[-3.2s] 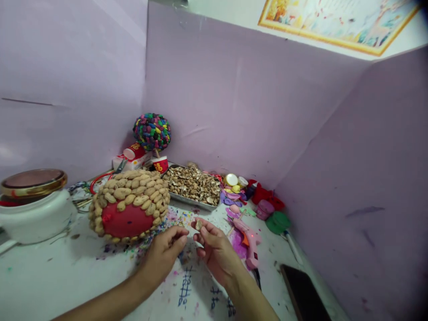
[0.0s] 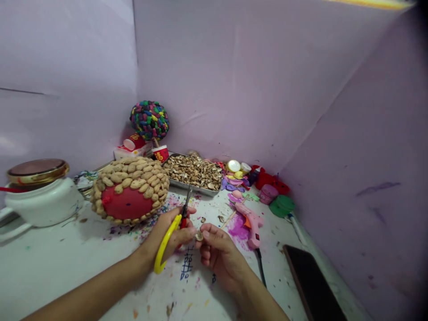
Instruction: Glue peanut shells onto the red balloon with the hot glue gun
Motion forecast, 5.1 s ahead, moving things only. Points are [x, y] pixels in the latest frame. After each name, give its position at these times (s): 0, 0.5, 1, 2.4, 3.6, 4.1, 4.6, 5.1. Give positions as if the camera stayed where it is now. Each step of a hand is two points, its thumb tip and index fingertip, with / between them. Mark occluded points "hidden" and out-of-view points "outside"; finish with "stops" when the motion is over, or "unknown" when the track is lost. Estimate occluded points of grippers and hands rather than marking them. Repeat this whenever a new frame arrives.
scissors with red and yellow handles: [178, 225] [181, 225] [190, 234] [188, 236] [186, 231] [186, 232] [186, 235] [186, 236]
small peanut shell piece: [199, 235] [200, 230] [209, 225] [215, 220] [217, 215] [214, 216] [210, 220] [211, 220]
left hand: [200, 228]/[195, 214] [200, 220]/[196, 214] [182, 239]/[195, 213] [179, 240]/[193, 224] [180, 234]/[193, 218] [177, 236]/[192, 214] [178, 239]/[193, 218] [179, 239]/[192, 220]
right hand: [202, 231]/[201, 232] [200, 230]/[196, 225] [211, 224]/[210, 215] [212, 225]/[211, 222] [220, 217]/[222, 208] [217, 220]/[220, 210] [213, 224]/[216, 215] [212, 225]/[216, 216]

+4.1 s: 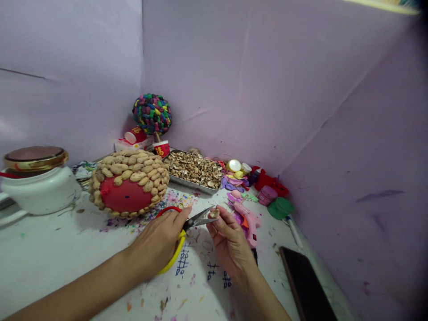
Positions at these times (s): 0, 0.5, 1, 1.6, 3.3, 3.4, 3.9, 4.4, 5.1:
scissors with red and yellow handles: [183, 228] [184, 231] [184, 233] [184, 240] [97, 156] [97, 156] [97, 156] [97, 156] hidden
small peanut shell piece: [213, 213] [210, 217] [210, 218] [216, 215] [210, 218] [209, 219] [210, 224] [202, 230] [212, 213]
left hand: [174, 231]/[191, 210] [176, 235]/[191, 214] [176, 235]/[190, 216] [173, 241]/[190, 223] unknown
right hand: [216, 218]/[219, 208] [212, 222]/[215, 213] [212, 222]/[215, 214] [219, 218]/[220, 211] [214, 221]/[214, 215] [214, 221]/[214, 215] [216, 222]/[214, 217] [204, 228]/[201, 225] [250, 222]/[262, 236]

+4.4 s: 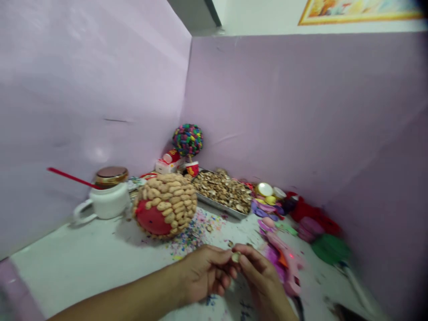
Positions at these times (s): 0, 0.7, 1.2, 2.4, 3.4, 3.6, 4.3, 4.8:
pink hot glue gun: [286, 259] [287, 254] [303, 235] [290, 255] [256, 268] [256, 269] stops
small peanut shell piece: [235, 257] [244, 239] [258, 247] [211, 240] [214, 246] [214, 247] [214, 246] [213, 242]
left hand: [231, 251]/[235, 264] [245, 242]/[246, 245] [256, 246]/[259, 251] [213, 241]/[209, 245] [212, 250]/[211, 251] [212, 249]/[210, 250] [213, 248]/[210, 250] [211, 246]/[207, 247]
right hand: [238, 255]/[234, 251] [289, 257]/[306, 279] [292, 248]/[296, 252] [276, 264]/[271, 263] [249, 286]/[247, 295] [249, 287]/[247, 293] [251, 286]/[251, 292] [252, 286]/[251, 293]

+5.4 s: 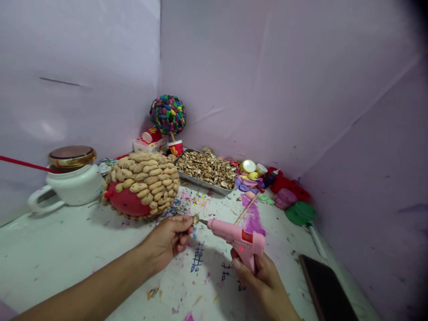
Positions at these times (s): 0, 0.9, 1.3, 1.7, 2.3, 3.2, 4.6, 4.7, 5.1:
pink hot glue gun: [239, 239] [237, 240] [242, 237] [238, 239] [237, 239] [239, 238] hidden hidden [260, 217]
small peanut shell piece: [196, 218] [201, 223] [197, 217] [198, 217] [198, 217] [198, 218] [151, 206] [95, 165] [98, 141]
left hand: [193, 222]/[191, 223] [199, 223]/[199, 222] [197, 221]/[196, 216] [198, 222]/[198, 215] [200, 221]/[198, 215] [197, 220]/[198, 217] [145, 202]/[159, 202] [91, 162]/[106, 164] [102, 144]/[102, 141]
right hand: [232, 258]/[231, 254] [231, 260]/[233, 259] [239, 254]/[236, 258] [237, 253]/[233, 263] [236, 254]/[235, 265] [236, 254]/[239, 266] unknown

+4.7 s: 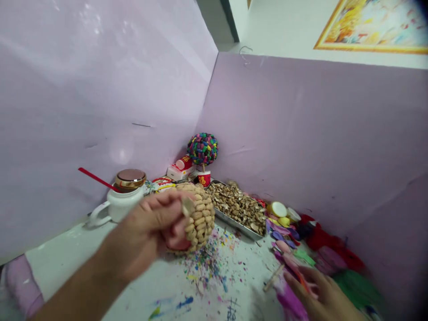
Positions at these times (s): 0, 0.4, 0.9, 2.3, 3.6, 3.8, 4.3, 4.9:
red balloon covered in peanut shells: [191, 218] [182, 219] [213, 235] [227, 242] [224, 238] [221, 237] [223, 245] [229, 254]
small peanut shell piece: [188, 207] [161, 172] [196, 179] [214, 183] [217, 188] [221, 192] [215, 190] [218, 205]
left hand: [189, 206]/[193, 206] [165, 175]/[163, 171] [195, 181]/[195, 180] [214, 186]/[214, 184] [223, 189]/[217, 187] [224, 194]/[222, 192] [213, 190]/[217, 193] [217, 207]/[219, 213]

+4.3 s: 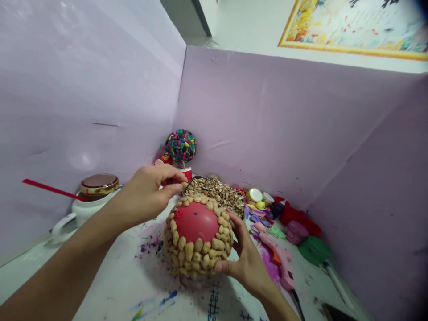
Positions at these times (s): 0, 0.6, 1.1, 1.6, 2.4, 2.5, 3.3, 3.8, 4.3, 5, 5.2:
red balloon covered in peanut shells: [199, 236] [203, 244] [210, 246] [209, 242] [211, 242] [211, 243] [216, 246] [218, 243] [218, 236] stops
small peanut shell piece: [185, 185] [192, 200] [200, 202] [203, 212] hidden hidden hidden hidden hidden hidden hidden
left hand: [183, 185]/[188, 188] [191, 202]/[193, 207] [200, 203]/[201, 205] [201, 211]/[206, 214] [202, 217]/[206, 221] [202, 217]/[207, 223] [197, 219]/[200, 221] [211, 231]/[212, 235] [203, 225]/[206, 232] [202, 226]/[206, 230] [200, 224]/[204, 229]
right hand: [216, 266]/[227, 214] [237, 243]/[239, 234] [245, 232]/[227, 221] [242, 238]/[233, 218] [242, 239]/[234, 218] [242, 239]/[234, 218] [252, 248]/[242, 223] [252, 248]/[244, 222] [256, 245]/[247, 223] [247, 246]/[245, 223] [248, 246]/[246, 224]

